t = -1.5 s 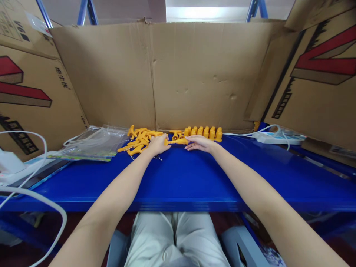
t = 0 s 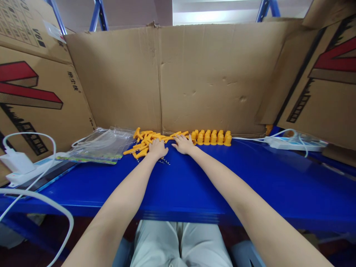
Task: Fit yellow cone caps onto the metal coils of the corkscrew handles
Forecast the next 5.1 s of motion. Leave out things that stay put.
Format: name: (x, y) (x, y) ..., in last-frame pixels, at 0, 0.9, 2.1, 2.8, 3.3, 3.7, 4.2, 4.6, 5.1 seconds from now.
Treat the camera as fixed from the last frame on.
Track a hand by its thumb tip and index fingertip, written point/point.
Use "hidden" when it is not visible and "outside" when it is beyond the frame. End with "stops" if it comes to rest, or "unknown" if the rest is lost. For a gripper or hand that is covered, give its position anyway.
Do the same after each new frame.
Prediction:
yellow T-handle corkscrew: (166, 139) (165, 133) (164, 130) (167, 134) (168, 135) (168, 136) (174, 141) (175, 144) (174, 145)
yellow cone cap: (200, 140) (200, 140) (200, 143) (191, 145) stops
left hand: (167, 147)/(163, 143) (162, 135)/(161, 132) (165, 126)/(164, 130) (165, 131)/(167, 136) (166, 130)/(168, 137) (166, 132)/(169, 138) (175, 141)/(176, 134) (177, 150)/(178, 142) (175, 148)/(176, 143)
right hand: (172, 144)/(173, 138) (204, 143)/(201, 140) (199, 148)/(199, 144) (191, 149)/(188, 143) (190, 150)/(187, 144) (191, 151)/(189, 145) (192, 150)/(189, 145) (192, 150)/(188, 144) (192, 150)/(190, 141)

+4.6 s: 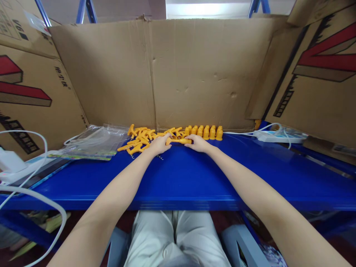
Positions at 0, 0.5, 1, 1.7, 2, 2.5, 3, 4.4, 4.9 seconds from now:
right hand: (185, 145)/(182, 140) (186, 145)/(184, 137) (186, 135)/(186, 140) (185, 140)/(187, 140) (185, 141)/(186, 138) (185, 140)/(187, 141) (185, 144)/(185, 137) (182, 145)/(180, 139) (182, 147)/(185, 146)

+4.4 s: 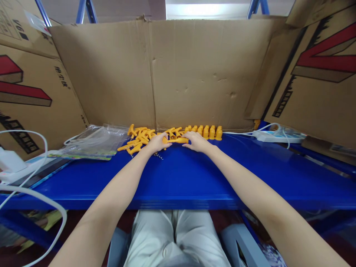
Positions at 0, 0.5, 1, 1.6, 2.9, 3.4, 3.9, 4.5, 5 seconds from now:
yellow cone cap: (182, 140) (186, 141) (189, 142) (190, 144) (188, 141) (189, 142) (187, 143) stops
right hand: (182, 145)/(180, 139) (182, 147)/(185, 146) (184, 146)/(189, 148) (185, 143)/(186, 147) (181, 144)/(186, 146) (183, 142)/(185, 146) (179, 141)/(182, 146) stops

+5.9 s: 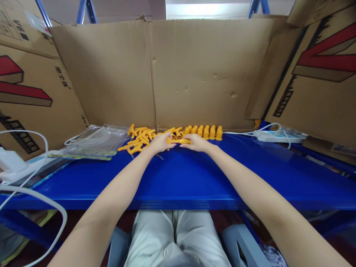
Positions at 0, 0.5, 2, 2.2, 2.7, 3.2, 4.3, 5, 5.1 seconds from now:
yellow T-handle corkscrew: (170, 141) (170, 141) (169, 140) (172, 138) (171, 126) (165, 128) (169, 130) stops
yellow cone cap: (186, 142) (185, 142) (186, 140) (187, 136) (184, 126) hidden hidden hidden hidden
left hand: (175, 145)/(171, 140) (175, 145)/(171, 139) (175, 144)/(171, 135) (172, 140)/(168, 131) (161, 144)/(162, 139) (158, 143)/(158, 140) (156, 134)/(159, 134) (159, 134)/(159, 134) (159, 134)/(159, 135)
right hand: (179, 146)/(181, 144) (180, 146)/(184, 146) (180, 144)/(181, 143) (184, 136)/(186, 135) (179, 126)/(179, 124) (168, 136)/(163, 134) (169, 137)/(168, 135) stops

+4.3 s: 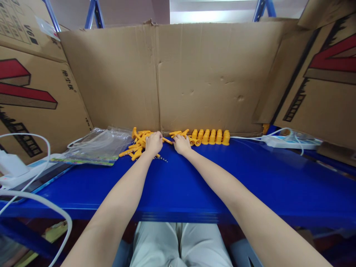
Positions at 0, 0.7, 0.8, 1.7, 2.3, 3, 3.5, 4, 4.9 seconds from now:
yellow T-handle corkscrew: (164, 139) (164, 142) (164, 141) (169, 143) (170, 146) (170, 145) (171, 147) (171, 146) (170, 144)
yellow cone cap: (205, 140) (205, 140) (205, 140) (205, 140) (205, 140) (206, 141) (207, 142) (207, 143) (198, 146)
left hand: (160, 138)/(163, 138) (163, 137)/(163, 137) (163, 138)/(163, 139) (167, 133)/(166, 135) (172, 142)/(169, 140) (169, 144)/(169, 145) (172, 147)/(170, 148) (173, 145)/(168, 150) (170, 145)/(170, 143)
right hand: (174, 141)/(172, 138) (172, 141)/(172, 138) (173, 140)/(172, 136) (206, 143)/(203, 135) (207, 142)/(205, 135) (208, 140)/(207, 139) (204, 146)/(206, 143) (202, 148)/(206, 146) (199, 150)/(195, 145)

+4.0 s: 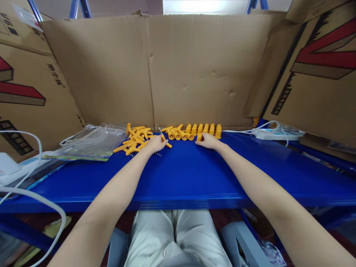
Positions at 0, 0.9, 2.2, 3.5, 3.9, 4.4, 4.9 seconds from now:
yellow cone cap: (200, 137) (191, 141) (191, 139) (184, 140) stops
left hand: (167, 140)/(163, 145) (165, 141)/(165, 138) (165, 143)/(166, 138) stops
right hand: (196, 142)/(199, 140) (192, 144)/(188, 139) (192, 143)/(189, 139) (183, 145)/(181, 135) (184, 136)/(188, 145) (184, 137)/(185, 142) (187, 132)/(189, 144)

